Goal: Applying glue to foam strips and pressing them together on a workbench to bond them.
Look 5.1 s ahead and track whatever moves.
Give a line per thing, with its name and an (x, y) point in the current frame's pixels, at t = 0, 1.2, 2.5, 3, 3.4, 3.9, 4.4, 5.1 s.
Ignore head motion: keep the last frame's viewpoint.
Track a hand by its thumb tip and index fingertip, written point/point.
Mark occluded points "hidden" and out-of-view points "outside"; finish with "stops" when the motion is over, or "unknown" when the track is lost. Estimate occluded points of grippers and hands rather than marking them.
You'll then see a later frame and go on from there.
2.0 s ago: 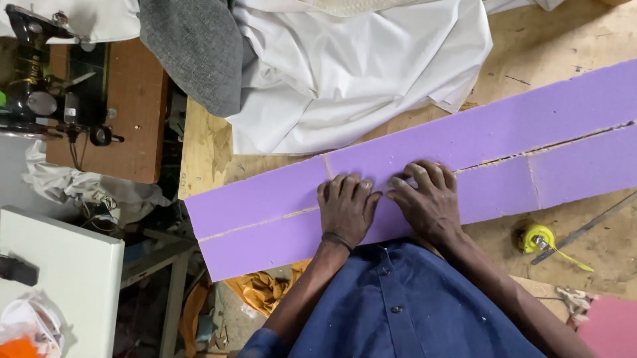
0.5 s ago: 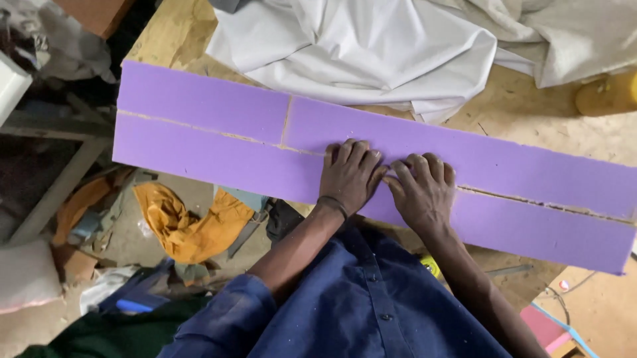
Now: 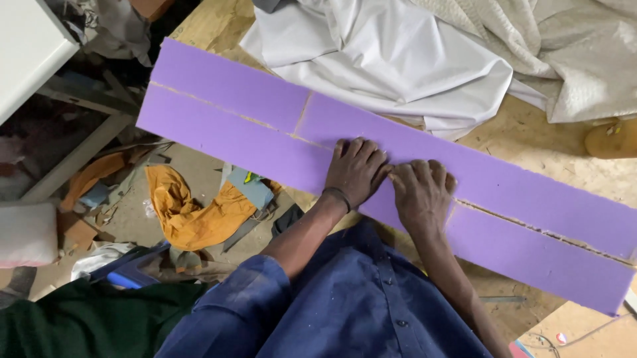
long purple foam block of glued strips: (383, 171) (387, 173) (351, 171) (377, 183) (374, 182) (379, 183) (374, 182) (356, 177)
left hand: (391, 170)/(380, 161) (428, 197)/(435, 183) (459, 246)/(458, 216) (462, 233)/(458, 217) (441, 220)/(455, 215) (453, 249)/(458, 212) (447, 239)/(448, 211) (449, 223)/(447, 211)
right hand: (389, 177)/(399, 171) (448, 195)/(457, 194) (535, 281)/(601, 288) (457, 239)/(469, 227) (465, 222)/(469, 224) (470, 244)/(508, 232) (474, 239)/(483, 233) (469, 238)/(482, 234)

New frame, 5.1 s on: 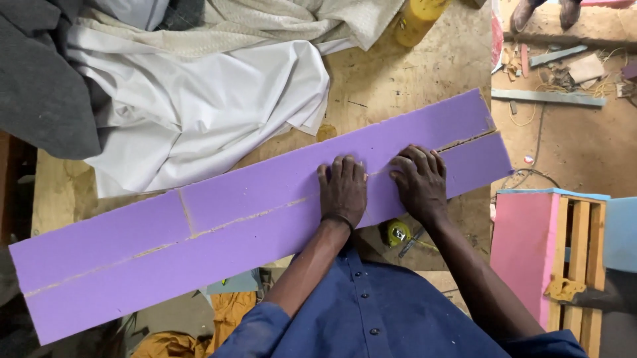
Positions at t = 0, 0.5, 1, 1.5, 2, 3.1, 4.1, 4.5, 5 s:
long purple foam block of glued strips: (279, 207) (255, 213) (283, 210) (304, 197) (298, 199) (302, 193) (326, 193) (333, 184) (334, 186)
left hand: (368, 175)/(359, 169) (367, 175)/(357, 169) (400, 172)/(384, 164) (405, 165)/(393, 157) (388, 168)/(394, 157) (434, 150)/(427, 145) (491, 112)/(457, 89) (478, 115)/(449, 94) (485, 122)/(454, 93)
right hand: (389, 172)/(393, 160) (390, 172)/(391, 161) (409, 176)/(413, 154) (406, 171)/(407, 154) (402, 160)/(405, 155) (438, 144)/(440, 140) (476, 157)/(500, 131) stops

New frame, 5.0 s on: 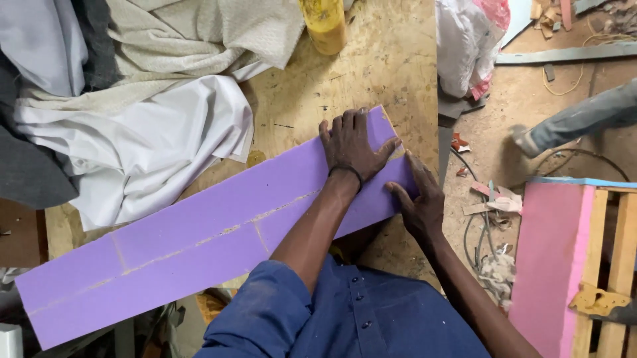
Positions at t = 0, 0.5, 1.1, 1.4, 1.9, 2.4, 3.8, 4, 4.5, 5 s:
long purple foam block of glued strips: (214, 234) (209, 240) (212, 233) (208, 240) (198, 249) (198, 243) (197, 244) (200, 240) (205, 238) (221, 237)
left hand: (398, 143)/(365, 111) (397, 191)/(373, 157) (402, 158)/(385, 153) (403, 159)/(385, 153) (361, 200)/(333, 182) (352, 184)/(336, 174) (332, 235)/(315, 182) (323, 228)/(318, 182) (330, 229)/(317, 182) (267, 218)/(230, 185)
right hand: (387, 184)/(408, 153) (402, 191)/(420, 161) (397, 178)/(412, 152) (397, 177)/(425, 144) (396, 242)/(415, 214) (346, 185)/(346, 170) (358, 234)/(327, 182) (354, 227)/(319, 184) (354, 223)/(324, 182) (374, 260)/(375, 232)

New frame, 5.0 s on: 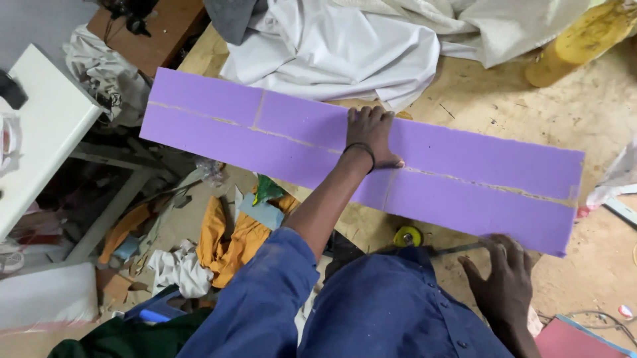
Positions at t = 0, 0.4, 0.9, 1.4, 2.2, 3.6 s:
long purple foam block of glued strips: (348, 154) (333, 176) (378, 156) (377, 159) (400, 165) (351, 126)
left hand: (402, 166)/(391, 120) (384, 166)/(381, 146) (430, 188)/(439, 168) (353, 211)/(322, 136) (350, 193)/(349, 124) (327, 100)/(330, 106)
right hand: (462, 263)/(482, 242) (451, 251)/(468, 266) (459, 234)/(480, 224) (459, 189)/(485, 137) (458, 223)/(494, 201) (338, 102)/(334, 99)

